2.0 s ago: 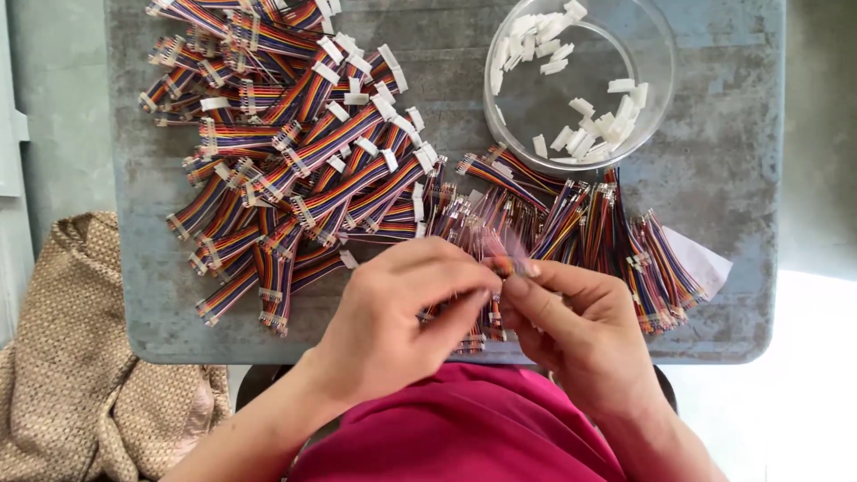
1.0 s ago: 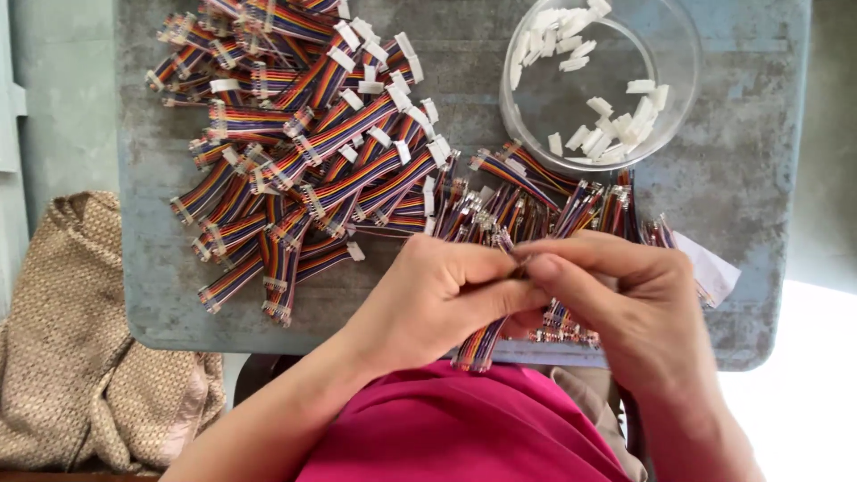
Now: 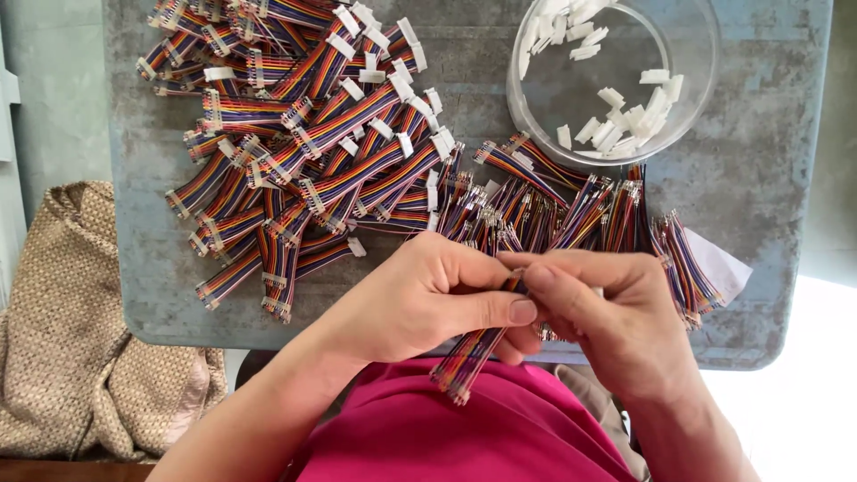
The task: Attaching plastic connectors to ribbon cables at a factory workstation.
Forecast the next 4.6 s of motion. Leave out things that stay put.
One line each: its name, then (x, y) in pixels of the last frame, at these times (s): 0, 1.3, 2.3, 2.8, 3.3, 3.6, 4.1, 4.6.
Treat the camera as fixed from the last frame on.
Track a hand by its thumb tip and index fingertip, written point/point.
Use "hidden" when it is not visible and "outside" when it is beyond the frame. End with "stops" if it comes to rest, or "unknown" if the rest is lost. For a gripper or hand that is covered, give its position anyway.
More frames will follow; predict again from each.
rainbow ribbon cable: (482, 340) (492, 302) (465, 305) (462, 304) (463, 297) (469, 300) (463, 294) (461, 295)
white plastic connector: hidden (527, 284) (529, 293) (523, 300) (528, 295) (530, 299) (515, 291) (513, 291)
bunch of white plastic connectors: (592, 293) (550, 319) hidden hidden (586, 290) (582, 291) (575, 296) (575, 294)
left hand: (528, 312)/(537, 325) (509, 307)/(516, 322) (507, 310)/(499, 332) (498, 309)/(480, 336) (508, 296)/(485, 323) (506, 310)/(487, 328) (498, 299)/(474, 319) (496, 275)/(480, 310)
right hand: (533, 274)/(501, 259) (522, 274)/(499, 265) (539, 307)/(521, 284) (535, 303)/(517, 284) (534, 298)/(524, 282) (544, 302)/(527, 285) (511, 301)/(509, 289) (518, 299)/(512, 282)

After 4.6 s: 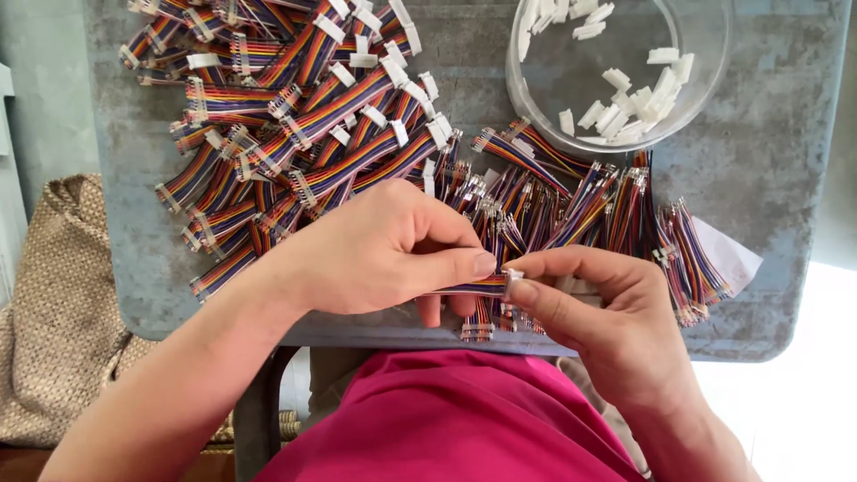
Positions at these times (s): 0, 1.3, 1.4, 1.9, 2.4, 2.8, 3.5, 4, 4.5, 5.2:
rainbow ribbon cable: (458, 287) (314, 161) (338, 149) stops
rainbow ribbon cable: hidden (705, 253) (705, 253) (704, 271) (801, 279) (693, 268) (578, 332) (552, 278) (533, 303) (509, 289)
white plastic connector: (513, 281) (371, 117) (387, 112) stops
bunch of white plastic connectors: (576, 287) hidden hidden hidden hidden hidden hidden (643, 285) (628, 287) (635, 286)
left hand: (492, 268)/(476, 305) (369, 156)/(369, 131) (370, 148)/(354, 56) (588, 285)/(598, 248) (700, 361)/(695, 359) (726, 334)/(738, 325) (644, 301)/(640, 327) (589, 281)/(589, 302) (572, 326)/(568, 340) (557, 304)/(534, 326)
right hand: (516, 293)/(509, 274) (739, 229)/(736, 227) (750, 274)/(746, 268) (711, 304)/(713, 319) (805, 326)/(794, 334) (643, 323)/(638, 357) (639, 255)/(615, 249) (627, 248)/(584, 240) (588, 291)/(563, 259) (584, 299)/(565, 272)

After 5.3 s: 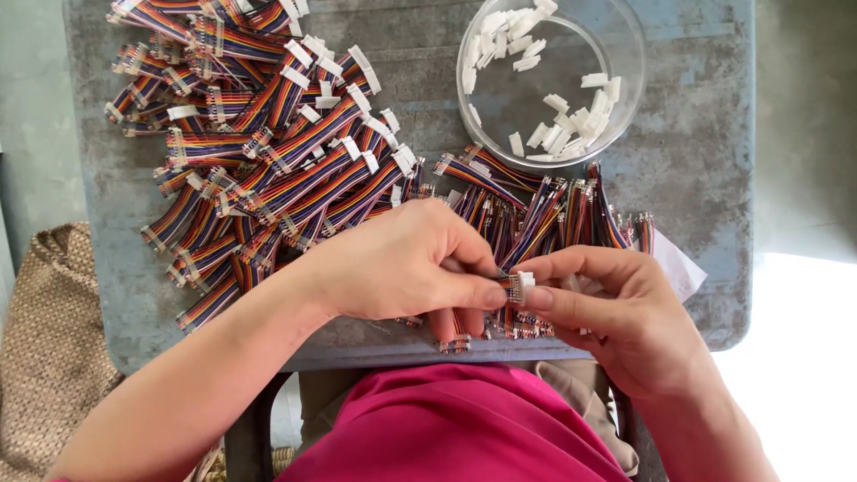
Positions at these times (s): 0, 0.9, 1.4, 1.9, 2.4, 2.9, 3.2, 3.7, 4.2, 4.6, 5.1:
rainbow ribbon cable: (466, 297) (457, 276) (305, 163) stops
rainbow ribbon cable: (645, 241) (645, 241) (645, 241) (712, 274) (544, 232) (494, 315) (481, 331) (479, 320) (476, 325) (465, 285) (446, 294)
white plastic connector: (525, 287) (508, 274) (353, 142) (370, 151) stops
bunch of white plastic connectors: (576, 285) (556, 283) hidden hidden hidden hidden hidden (576, 302) (568, 292) (562, 285) (553, 310)
left hand: (503, 301)/(485, 323) (488, 276)/(452, 288) (345, 172)/(335, 116) (558, 308)/(559, 299) (573, 272)/(587, 249) (550, 285)/(515, 316) (535, 301)/(546, 312) (530, 290)/(546, 292) (535, 291)/(541, 317) (506, 279)/(531, 275) (496, 302)/(519, 295)
right hand: (532, 299)/(521, 281) (501, 284)/(504, 267) (685, 297)/(679, 295) (708, 304)/(709, 314) (556, 282)/(535, 287) (544, 246)/(530, 253) (536, 259)/(523, 263) (558, 252)/(539, 279) (538, 252)/(519, 260) (579, 243)/(524, 207) (537, 272)/(491, 242)

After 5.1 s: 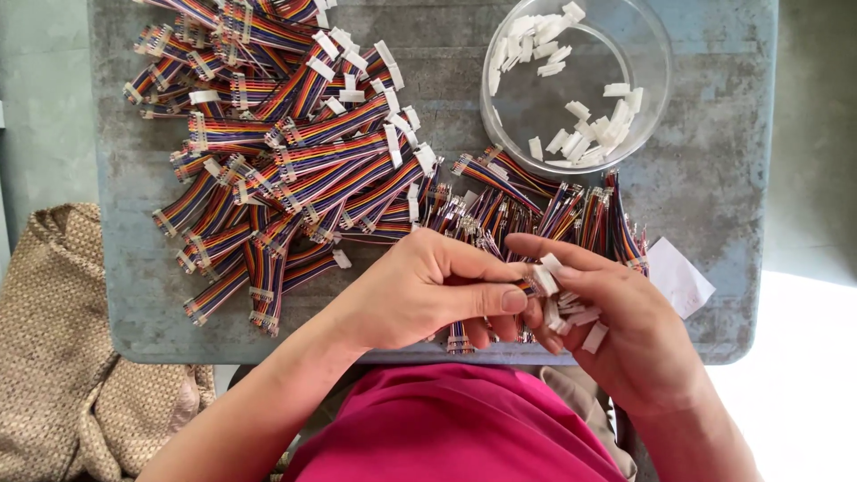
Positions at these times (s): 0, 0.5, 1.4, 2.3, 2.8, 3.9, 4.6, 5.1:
rainbow ribbon cable: (485, 288) (493, 305) (465, 317) (464, 309) (454, 311) (459, 293) stops
white plastic connector: (546, 278) (535, 290) (531, 303) (529, 304) (528, 303) (517, 294) (516, 282) (513, 284)
bunch of white plastic connectors: (572, 312) (583, 333) (595, 336) (597, 304) (588, 304) (583, 309) (575, 304) (574, 301)
left hand: (520, 301)/(540, 295) (527, 319)/(519, 339) (509, 325)/(508, 337) (508, 320)/(491, 339) (507, 324)/(490, 337) (507, 313)/(483, 332) (498, 295)/(481, 322) (493, 292)/(455, 308)
right hand: (558, 274)/(511, 242) (547, 303)/(515, 270) (542, 312)/(524, 296) (538, 315)/(525, 293) (534, 317)/(528, 294) (515, 307)/(517, 290) (522, 288)/(515, 278) (518, 292)/(513, 277)

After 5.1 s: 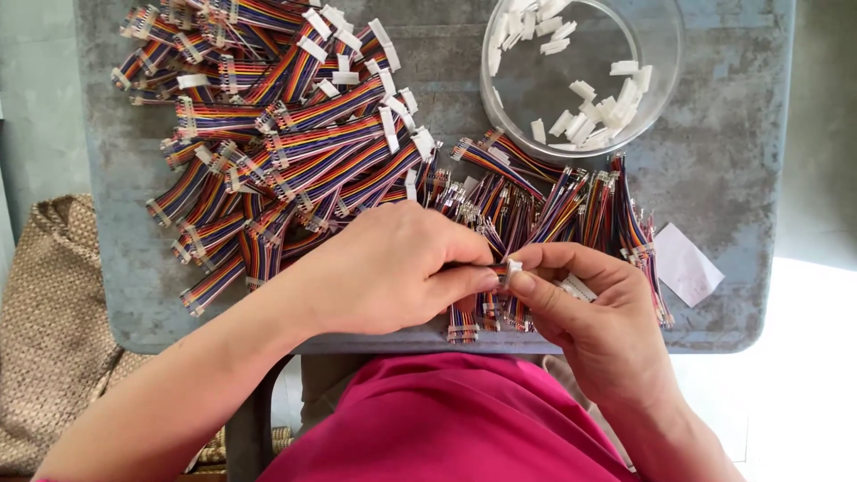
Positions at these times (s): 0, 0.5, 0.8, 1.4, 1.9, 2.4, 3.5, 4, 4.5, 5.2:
rainbow ribbon cable: (455, 274) (447, 273) (465, 250) (466, 245) (458, 234) (471, 228) (462, 219) (239, 188) (246, 179) (245, 183)
rainbow ribbon cable: hidden hidden hidden hidden hidden hidden (649, 281) (649, 281) (653, 285) (589, 262)
white plastic connector: (513, 270) (502, 271) (523, 251) (524, 246) (513, 250) (516, 248) (512, 238) (276, 141) (279, 137) (280, 134)
bunch of white plastic connectors: (576, 288) (559, 294) (581, 278) (579, 272) (563, 296) (569, 275) (566, 271) hidden hidden hidden
left hand: (491, 279)/(452, 296) (485, 274)/(444, 289) (490, 254)/(480, 242) (503, 248)/(498, 232) (504, 255)/(489, 254) (488, 244)/(470, 254) (489, 243)/(485, 257) (273, 179)/(270, 170) (288, 157)/(263, 151) (609, 314)/(628, 301)
right hand: (518, 279)/(513, 264) (499, 281)/(497, 269) (524, 259)/(524, 247) (529, 253)/(525, 242) (519, 257)/(515, 243) (520, 256)/(522, 241) (510, 247)/(515, 233) (681, 302)/(688, 307) (662, 321)/(657, 332) (589, 320)/(568, 306)

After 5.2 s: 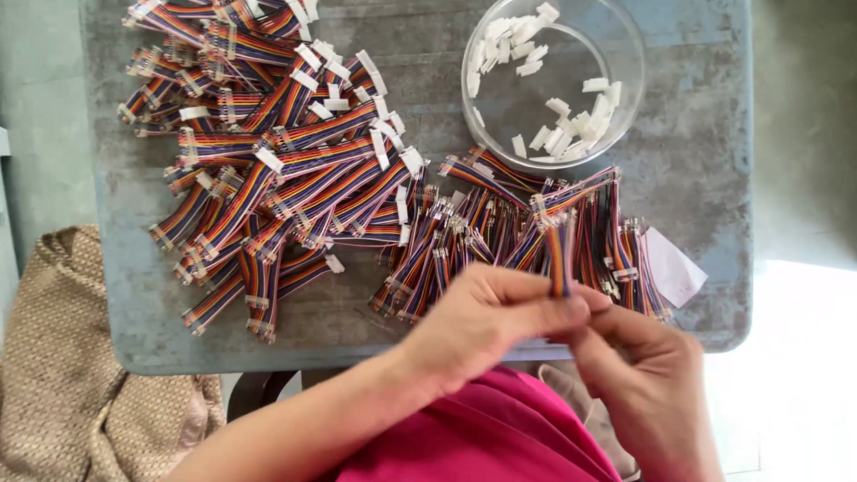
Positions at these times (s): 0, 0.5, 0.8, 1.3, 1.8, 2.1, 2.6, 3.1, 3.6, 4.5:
rainbow ribbon cable: (560, 265) (521, 347) (491, 336) (479, 293) (476, 314) (473, 328) (464, 323) (459, 320) (455, 319) (457, 303)
white plastic connector: hidden hidden hidden hidden (501, 307) (520, 327) (521, 314) (520, 311) (517, 316) (516, 303)
bunch of white plastic connectors: hidden hidden hidden (569, 322) (566, 323) (565, 325) (582, 356) hidden hidden hidden
left hand: (582, 313)/(601, 301) (558, 322)/(537, 348) (544, 306)/(542, 315) (495, 296)/(509, 304) (496, 331)/(501, 344) (496, 346)/(510, 353) (492, 341)/(491, 357) (495, 329)/(485, 349) (491, 327)/(480, 346) (493, 313)/(473, 330)
right hand: (571, 323)/(552, 311) (564, 279)/(533, 287) (543, 276)/(536, 288) (544, 286)/(515, 263) (515, 300)/(510, 307) (524, 342)/(504, 327) (528, 321)/(509, 305) (528, 319)/(504, 303) (523, 325)/(509, 304) (520, 314)/(514, 297)

